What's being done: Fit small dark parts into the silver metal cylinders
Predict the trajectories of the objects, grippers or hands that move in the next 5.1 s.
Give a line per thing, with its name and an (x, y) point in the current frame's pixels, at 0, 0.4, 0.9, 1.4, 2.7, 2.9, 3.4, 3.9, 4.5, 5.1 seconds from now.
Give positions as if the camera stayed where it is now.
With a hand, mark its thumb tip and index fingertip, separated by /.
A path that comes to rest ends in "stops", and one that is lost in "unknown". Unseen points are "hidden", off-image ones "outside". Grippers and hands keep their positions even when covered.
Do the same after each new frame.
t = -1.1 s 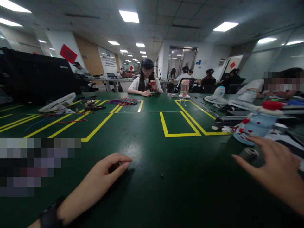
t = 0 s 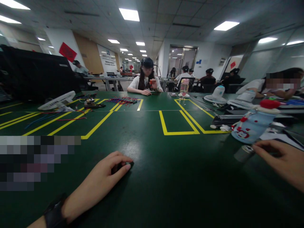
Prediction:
silver metal cylinder: (244, 153) (242, 153) (169, 172) (165, 170) (240, 151) (240, 151) (240, 151) (213, 148) (166, 168) (180, 162)
small dark ring-shaped part: (252, 146) (230, 149) (200, 153) (165, 158) (168, 164) (220, 139) (243, 145) hidden hidden hidden
left hand: (129, 166)/(134, 161) (128, 167)/(134, 161) (130, 166)/(134, 162) (162, 158)/(166, 160) (132, 160)/(132, 166) (133, 160)/(133, 166) (134, 160)/(134, 167) (134, 160)/(134, 166) (165, 163)/(171, 164) (159, 173)/(165, 166)
right hand: (254, 147)/(254, 148) (248, 151)/(251, 144) (173, 178)/(163, 156) (167, 181)/(163, 159) (171, 164)/(168, 164) (224, 144)/(221, 138) (245, 143)/(244, 146) (219, 151)/(211, 137) (165, 182)/(164, 159) (185, 167)/(180, 151)

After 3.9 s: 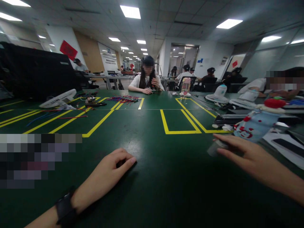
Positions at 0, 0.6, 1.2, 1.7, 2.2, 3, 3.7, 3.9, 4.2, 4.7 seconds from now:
silver metal cylinder: (216, 148) (169, 167) (184, 161) (244, 152) (244, 152) (241, 152) (165, 166) (166, 167) (173, 169) (241, 151)
small dark ring-shaped part: hidden hidden hidden (162, 173) (195, 151) (180, 157) (165, 162) (168, 161) (166, 166) (163, 172)
left hand: (136, 159)/(136, 165) (168, 162)/(174, 163) (161, 172)/(167, 165) (136, 160)/(139, 161) (136, 161)/(139, 162) (138, 162)/(141, 161) (150, 162)/(155, 156) (168, 161)/(172, 163) (165, 174)/(167, 174) (137, 159)/(141, 157)
right hand: (222, 150)/(214, 136) (168, 181)/(167, 158) (188, 167)/(183, 150) (231, 154)/(233, 138) (202, 155)/(199, 153) (240, 138)/(233, 139) (166, 179)/(165, 149) (169, 178)/(165, 154) (177, 177)/(169, 161) (242, 151)/(243, 144)

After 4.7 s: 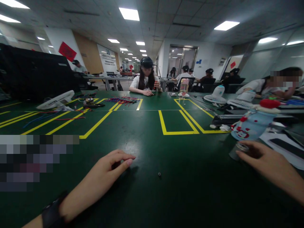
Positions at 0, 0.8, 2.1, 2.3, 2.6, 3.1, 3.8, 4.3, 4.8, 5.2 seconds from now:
silver metal cylinder: (238, 151) (235, 152) (164, 169) (168, 169) (181, 161) (206, 156) (230, 152) (230, 152) (230, 152) (164, 169)
small dark ring-shaped part: (160, 174) (238, 142) (165, 162) (158, 162) (159, 174) (159, 174) (208, 154) (235, 144) (201, 152) (165, 161)
left hand: (133, 160)/(138, 159) (134, 164)/(137, 167) (162, 160)/(165, 164) (158, 162)/(160, 165) (155, 171)/(160, 166) (133, 165)/(139, 164) (133, 168)/(137, 165) stops
right hand: (239, 152)/(240, 145) (236, 144)/(238, 142) (166, 181)/(163, 155) (171, 182)/(164, 164) (184, 167)/(179, 152) (214, 156)/(214, 138) (235, 147)/(233, 144) (240, 145)/(238, 144) (234, 150)/(231, 140) (168, 176)/(160, 158)

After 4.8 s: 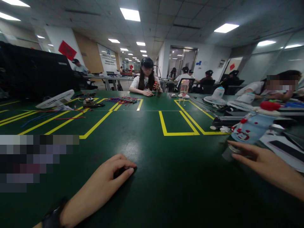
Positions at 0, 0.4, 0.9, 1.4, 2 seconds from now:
silver metal cylinder: (230, 153) (165, 170) (166, 170) (167, 171) (234, 155)
small dark ring-shaped part: (202, 153) (166, 162) (167, 163) (162, 170) (158, 177)
left hand: (133, 169)/(138, 166) (133, 169)/(138, 166) (168, 162)/(172, 164) (161, 177)/(162, 176) (131, 171)/(135, 163)
right hand: (234, 151)/(231, 142) (170, 177)/(162, 159) (167, 183)/(164, 155) (168, 187)/(161, 161) (234, 158)/(235, 143)

